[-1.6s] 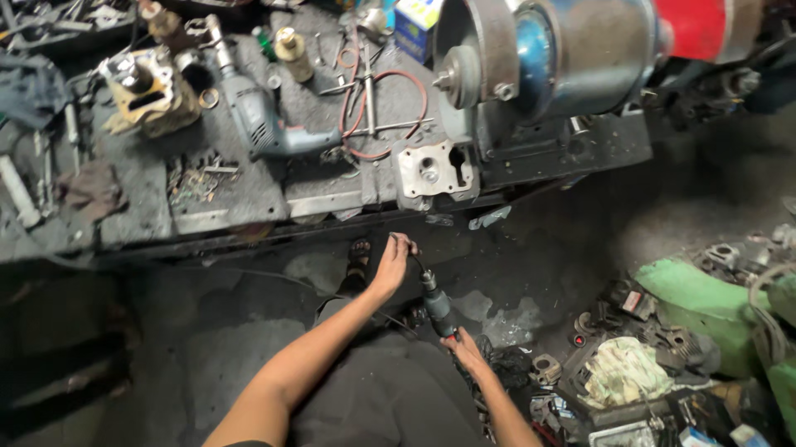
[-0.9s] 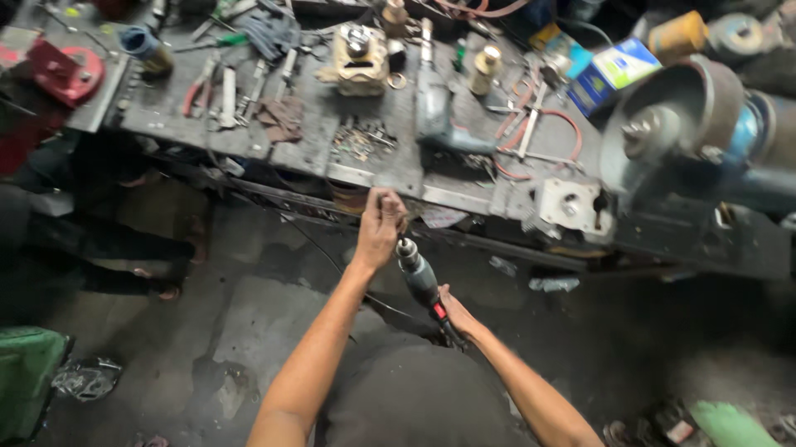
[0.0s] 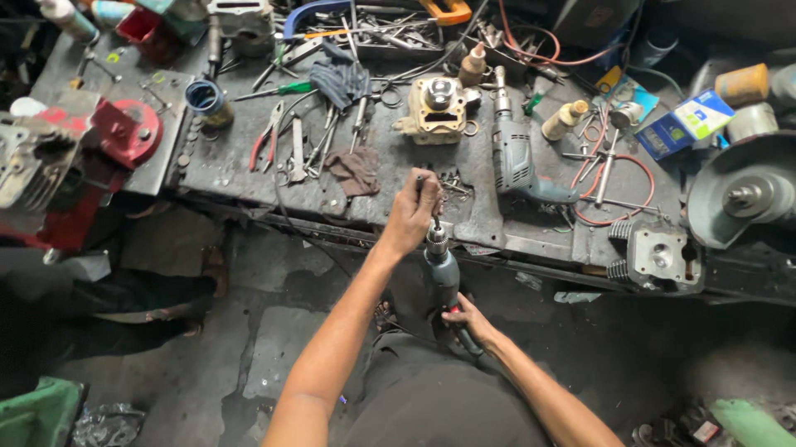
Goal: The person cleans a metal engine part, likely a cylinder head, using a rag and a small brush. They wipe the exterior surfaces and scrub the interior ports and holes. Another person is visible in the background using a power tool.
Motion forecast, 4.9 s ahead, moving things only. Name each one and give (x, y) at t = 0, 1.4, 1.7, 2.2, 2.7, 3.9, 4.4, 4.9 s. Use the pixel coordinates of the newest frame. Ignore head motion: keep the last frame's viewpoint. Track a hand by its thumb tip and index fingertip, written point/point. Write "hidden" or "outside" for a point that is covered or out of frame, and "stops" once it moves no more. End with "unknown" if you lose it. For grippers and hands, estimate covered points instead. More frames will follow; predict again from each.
dark teal electric drill with red trigger: (443, 276) (370, 172) (389, 154) stops
silver cylinder head: (660, 256) (660, 256) (660, 256) (660, 256) (649, 254) (551, 234) (534, 234) (544, 239)
steel engine valve: hidden hidden hidden hidden hidden (552, 237) (522, 243) (489, 250)
left hand: (435, 182)/(436, 185) (381, 106)/(351, 92) (448, 119)/(440, 117) (568, 277)/(572, 264) (642, 286)/(615, 245) (519, 261)/(501, 258) (522, 259)/(508, 256) (530, 259)/(508, 256)
right hand: (440, 314)/(440, 296) (475, 262)/(464, 255) (531, 270)/(528, 262) (666, 291)/(645, 283) (670, 272)/(661, 272) (562, 250)/(565, 238) (529, 252)/(532, 238) (601, 183)/(598, 164)

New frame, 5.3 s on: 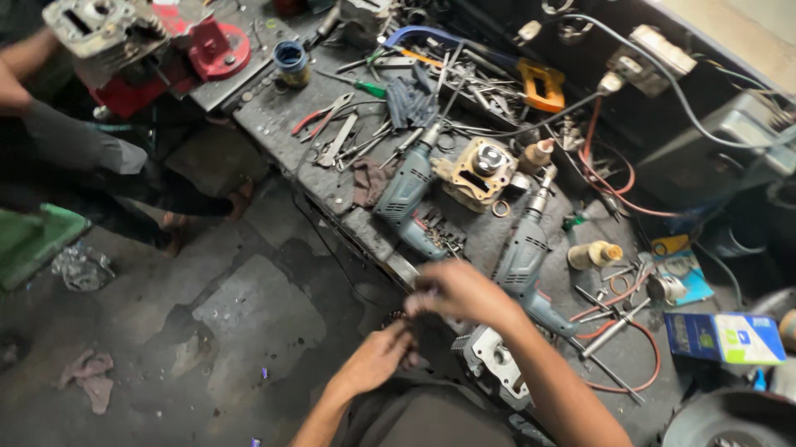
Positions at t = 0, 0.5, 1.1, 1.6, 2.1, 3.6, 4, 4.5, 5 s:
brown rag: (368, 181) (365, 178) (494, 310) (563, 356) (549, 409) (604, 423) (648, 433) outside outside
steel engine valve: (408, 315) (330, 301) (467, 249) (568, 305) (561, 302) (590, 379) (600, 399) (620, 422) (627, 446)
left hand: (411, 334)/(420, 334) (333, 309)/(341, 320) (469, 267)/(474, 265) (576, 325)/(571, 312) (567, 322)/(559, 308) (602, 426)/(610, 422) (604, 446)/outside outside outside
right hand: (415, 303)/(416, 286) (371, 196)/(371, 186) (491, 282)/(485, 264) (535, 370)/(558, 324) (529, 353)/(505, 328) (579, 382)/(571, 362) (581, 379)/(608, 370) (599, 430)/(628, 395) (628, 439)/(641, 424)

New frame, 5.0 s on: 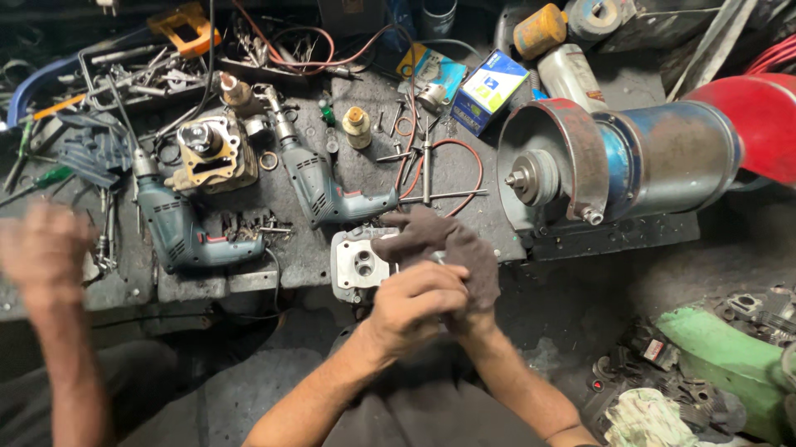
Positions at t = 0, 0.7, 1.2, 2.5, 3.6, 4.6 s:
brown rag: (448, 248) (495, 288) (405, 279) (395, 268) (383, 252) (405, 291)
steel engine valve: (439, 260) (376, 133) (384, 139) stops
left hand: (452, 302)/(456, 300) (381, 130)/(380, 120) (367, 280)/(332, 249) (378, 309)/(327, 267) stops
right hand: (418, 262)/(421, 241) (536, 279)/(501, 263) (418, 280)/(400, 263) (407, 291)/(404, 284) (409, 293)/(377, 272) (420, 277)/(417, 275)

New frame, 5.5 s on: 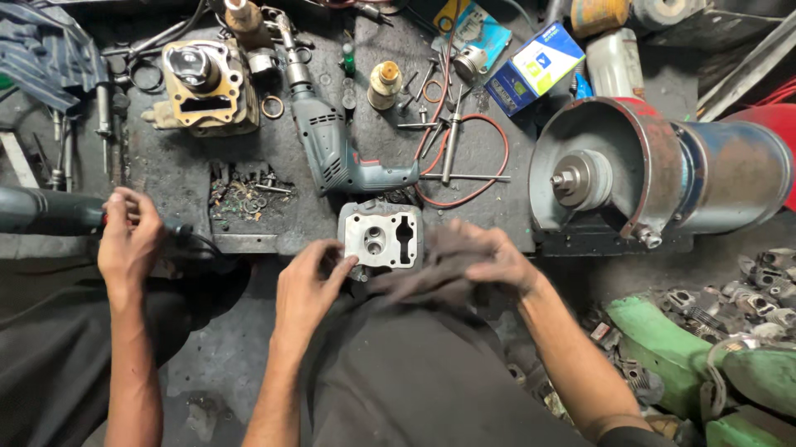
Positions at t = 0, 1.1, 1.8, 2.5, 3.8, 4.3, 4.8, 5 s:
silver cylinder head: (381, 240) (370, 238) (353, 229) (365, 243) (381, 239) stops
brown rag: (438, 271) (405, 227) (374, 249) (388, 293) (412, 290) (414, 242) (393, 262) (419, 235)
left hand: (356, 262)/(336, 247) (377, 282)/(328, 232) (370, 268)/(354, 231) (353, 282)/(362, 270) (378, 273)/(328, 228) (379, 275)/(342, 233) stops
right hand: (463, 279)/(464, 259) (412, 256)/(391, 235) (397, 273)/(381, 236) (416, 311)/(413, 297) (415, 280)/(411, 279) (430, 253)/(412, 240) (372, 251)/(366, 252) (409, 239)/(400, 234)

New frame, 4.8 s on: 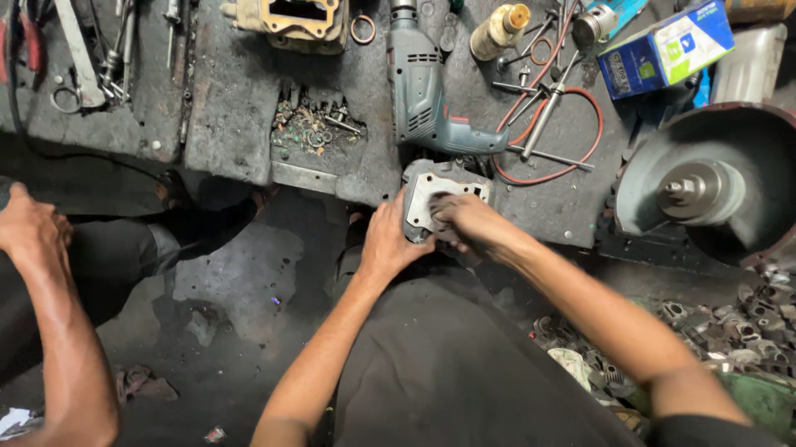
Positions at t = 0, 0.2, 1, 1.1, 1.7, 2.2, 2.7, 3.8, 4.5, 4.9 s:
silver cylinder head: (445, 202) (444, 205) (449, 236) (467, 256) (577, 358) (564, 350) (552, 355) (439, 204) (439, 209) (437, 216)
brown rag: (455, 228) (492, 207) (564, 220) (546, 208) (730, 286) (698, 261) (685, 275) (570, 156) stops
steel engine valve: (516, 57) (516, 57) (516, 57) (516, 57) (516, 57) (516, 57) (516, 57) (516, 57) (499, 212) (442, 223)
left hand: (431, 240)/(406, 183) (434, 241)/(408, 188) (432, 272)/(411, 220) (439, 295)/(422, 232) (462, 370)/(448, 275) (470, 370)/(455, 283) (457, 370)/(435, 289) (431, 235)/(402, 196) (421, 239)/(413, 223) (420, 248)/(410, 220)
right hand: (436, 212)/(427, 211) (480, 209)/(469, 201) (566, 214)/(558, 196) (558, 219)/(544, 188) outside/(737, 236) (749, 361)/(687, 237) (693, 335)/(658, 233) (507, 72)/(532, 52) (489, 225)/(509, 182) (442, 221)/(460, 206)

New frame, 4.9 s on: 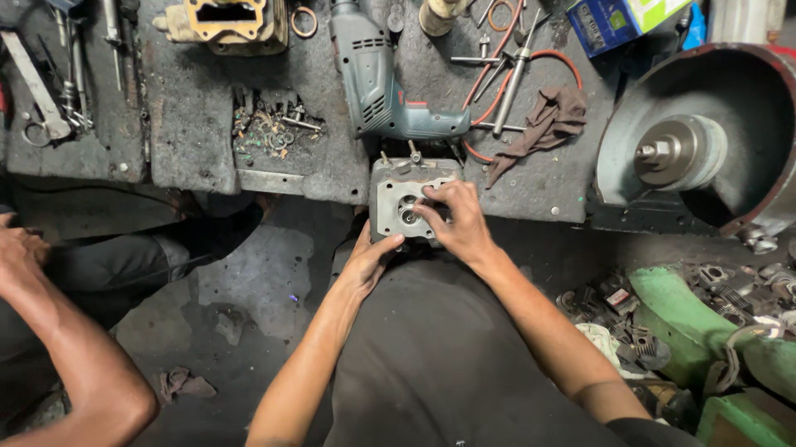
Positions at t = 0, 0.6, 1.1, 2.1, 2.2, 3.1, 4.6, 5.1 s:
silver cylinder head: (417, 204) (415, 204) (417, 200) (417, 198) (417, 194) (415, 195) (410, 180) (413, 175)
steel engine valve: (412, 212) (410, 211) (409, 215) (408, 216) (410, 212) (410, 212) hidden (405, 197)
left hand: (401, 239)/(392, 210) (400, 237)/(396, 211) (402, 235)/(396, 211) (400, 232)/(396, 209) (400, 230)/(395, 207) (399, 229)/(394, 206) (398, 216)/(390, 193) (400, 211)/(398, 185)
right hand: (416, 209)/(431, 193) (421, 229)/(412, 214) (420, 238)/(408, 215) (417, 242)/(407, 215) (419, 241)/(409, 213) (424, 241)/(407, 212) (399, 210)/(409, 197) (418, 213)/(408, 193)

